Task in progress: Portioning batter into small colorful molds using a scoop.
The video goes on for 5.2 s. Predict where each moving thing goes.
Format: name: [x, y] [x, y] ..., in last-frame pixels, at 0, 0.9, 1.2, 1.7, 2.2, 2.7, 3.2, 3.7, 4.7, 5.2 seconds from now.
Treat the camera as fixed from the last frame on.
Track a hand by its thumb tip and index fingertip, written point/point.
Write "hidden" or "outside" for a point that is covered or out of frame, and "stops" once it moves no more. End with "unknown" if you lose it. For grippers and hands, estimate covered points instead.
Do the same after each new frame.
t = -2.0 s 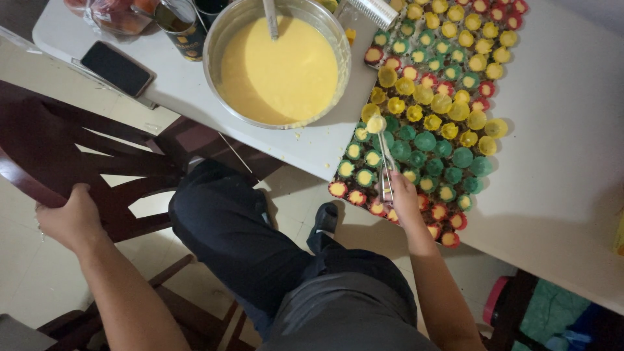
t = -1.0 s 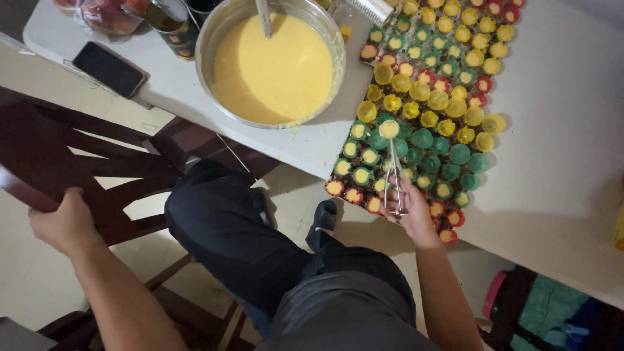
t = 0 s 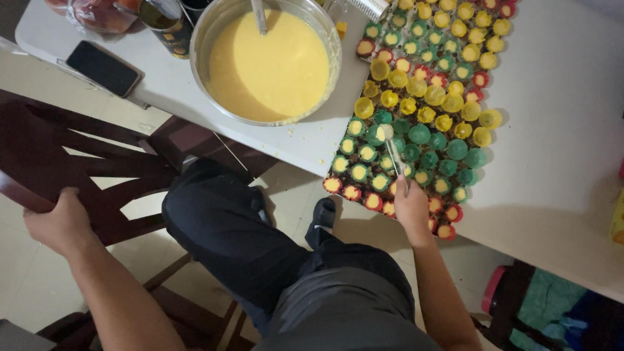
metal spring-handle batter scoop: [395, 157] [395, 156] [392, 156] [393, 156] [396, 155] [397, 154] [393, 159] [393, 158] [286, 66] [257, 101]
right hand: [401, 176]/[399, 189] [402, 176]/[397, 192] [399, 176]/[401, 184] [400, 175]/[403, 182] [402, 174]/[407, 187] [402, 174]/[410, 174] [401, 176]/[404, 181] [401, 174]/[406, 179] [287, 63]/[308, 70] [259, 88]/[285, 100]

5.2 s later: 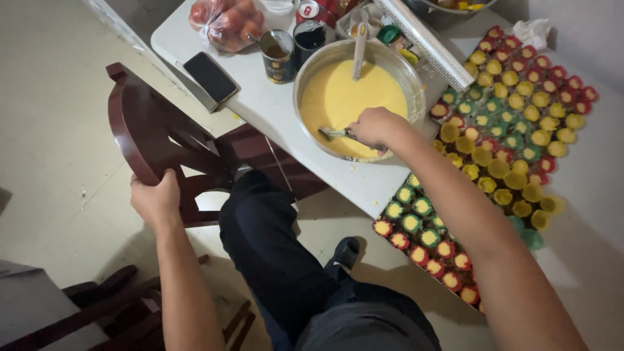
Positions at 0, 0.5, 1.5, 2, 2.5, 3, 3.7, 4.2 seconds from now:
metal spring-handle batter scoop: [343, 134] [354, 133] [359, 177] [363, 178] [362, 175] [369, 179] [363, 181] [364, 176]
right hand: [350, 124]/[368, 139] [369, 119]/[363, 136] [375, 190]/[356, 191] [377, 188]/[358, 193] [379, 187]/[358, 191] [385, 187]/[364, 193] [380, 192]/[355, 190] [384, 185]/[354, 185]

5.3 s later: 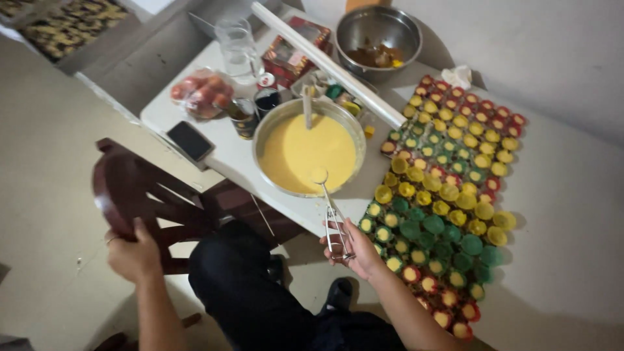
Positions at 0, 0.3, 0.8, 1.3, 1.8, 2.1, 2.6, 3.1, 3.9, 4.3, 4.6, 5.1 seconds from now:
metal spring-handle batter scoop: [331, 214] [336, 213] [338, 212] [339, 220] [370, 231] [425, 254] [433, 253] [434, 254] [435, 255] [434, 255] [433, 258] [433, 264]
left hand: [138, 224]/[130, 230] [140, 224]/[124, 231] [149, 230]/[131, 237] [151, 230]/[139, 232] [150, 230]/[135, 227] [142, 219]/[125, 214] [142, 220]/[136, 218] [142, 221]/[134, 220] [145, 223]/[130, 217] [147, 222]/[132, 214] [142, 228]/[125, 222] [145, 226]/[131, 219]
right hand: [350, 220]/[326, 225] [355, 221]/[332, 224] [354, 225]/[331, 227] [355, 229]/[331, 233] [385, 243]/[359, 244] [438, 272]/[416, 269] [436, 273]/[426, 281] [437, 271]/[428, 282] [438, 274]/[429, 285] [438, 274]/[428, 285] [440, 276]/[427, 286] [445, 278]/[425, 276]

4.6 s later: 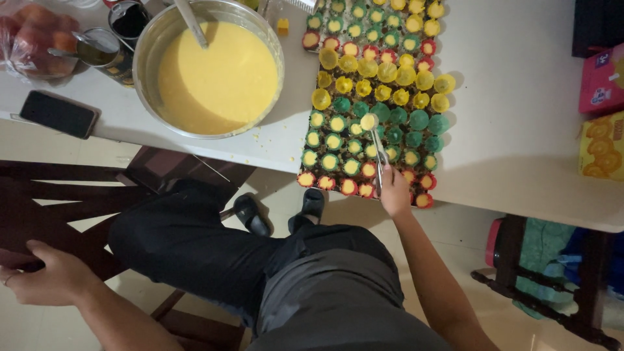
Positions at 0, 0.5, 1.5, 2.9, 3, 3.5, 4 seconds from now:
metal spring-handle batter scoop: [377, 149] [379, 155] [394, 148] stops
left hand: [38, 253]/[9, 257] [40, 250]/[14, 251] [35, 248]/[22, 249] stops
right hand: [388, 165]/[378, 178] [393, 164]/[374, 169] [403, 167]/[392, 175] [404, 167]/[404, 167] stops

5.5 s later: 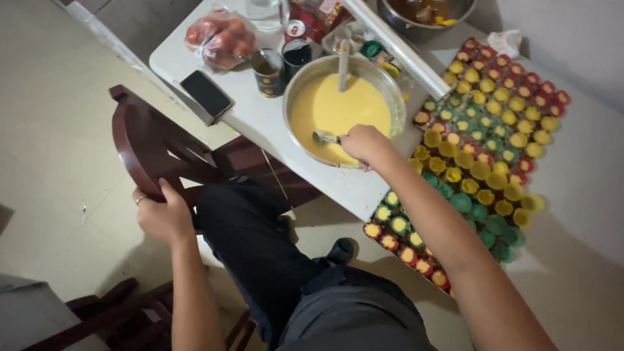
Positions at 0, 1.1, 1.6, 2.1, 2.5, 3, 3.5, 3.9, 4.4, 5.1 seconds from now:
metal spring-handle batter scoop: [337, 139] [337, 179] [338, 180] [337, 183] [338, 180] [342, 181] [344, 182] [352, 185] [431, 215] [481, 256]
left hand: [162, 180]/[145, 184] [155, 181]/[136, 182] [155, 181]/[138, 182] [156, 178]/[139, 178] [156, 180]/[140, 179] [154, 179]/[136, 180] [155, 176]/[139, 179] [155, 186]/[137, 184] [145, 188]/[125, 183] [142, 182]/[125, 175]
right hand: [342, 135]/[354, 151] [355, 187]/[337, 185] [354, 192]/[336, 188] [353, 193]/[328, 203] [355, 190]/[331, 200] [359, 191]/[335, 202] [363, 193]/[335, 201] [369, 197]/[341, 201] [453, 235]/[415, 229] [486, 274]/[467, 272]

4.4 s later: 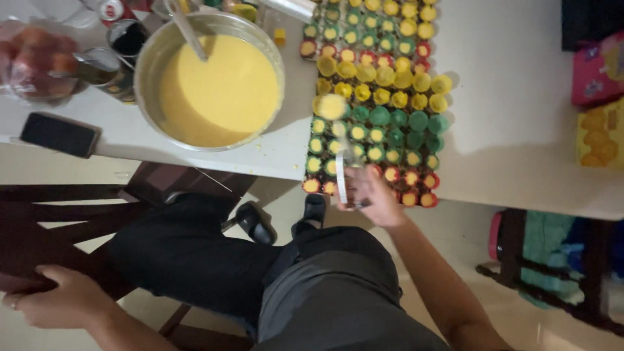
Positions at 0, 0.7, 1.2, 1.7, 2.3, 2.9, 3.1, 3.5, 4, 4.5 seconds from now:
metal spring-handle batter scoop: [345, 156] [413, 163] [413, 164] [411, 164] [412, 164] [412, 164] [411, 164] [407, 166] [412, 167] [425, 163]
left hand: [48, 281]/[19, 290] [49, 271]/[23, 276] [45, 269]/[18, 277] [48, 272]/[22, 276] [50, 271]/[18, 275] [47, 270]/[19, 272] stops
right hand: [371, 166]/[339, 175] [423, 177]/[407, 183] [422, 176]/[408, 184] [420, 176]/[406, 184] [421, 176]/[408, 184] [419, 175]/[406, 186] [417, 175]/[407, 185] [414, 176]/[403, 182] [414, 179]/[404, 180] [433, 178]/[422, 183]

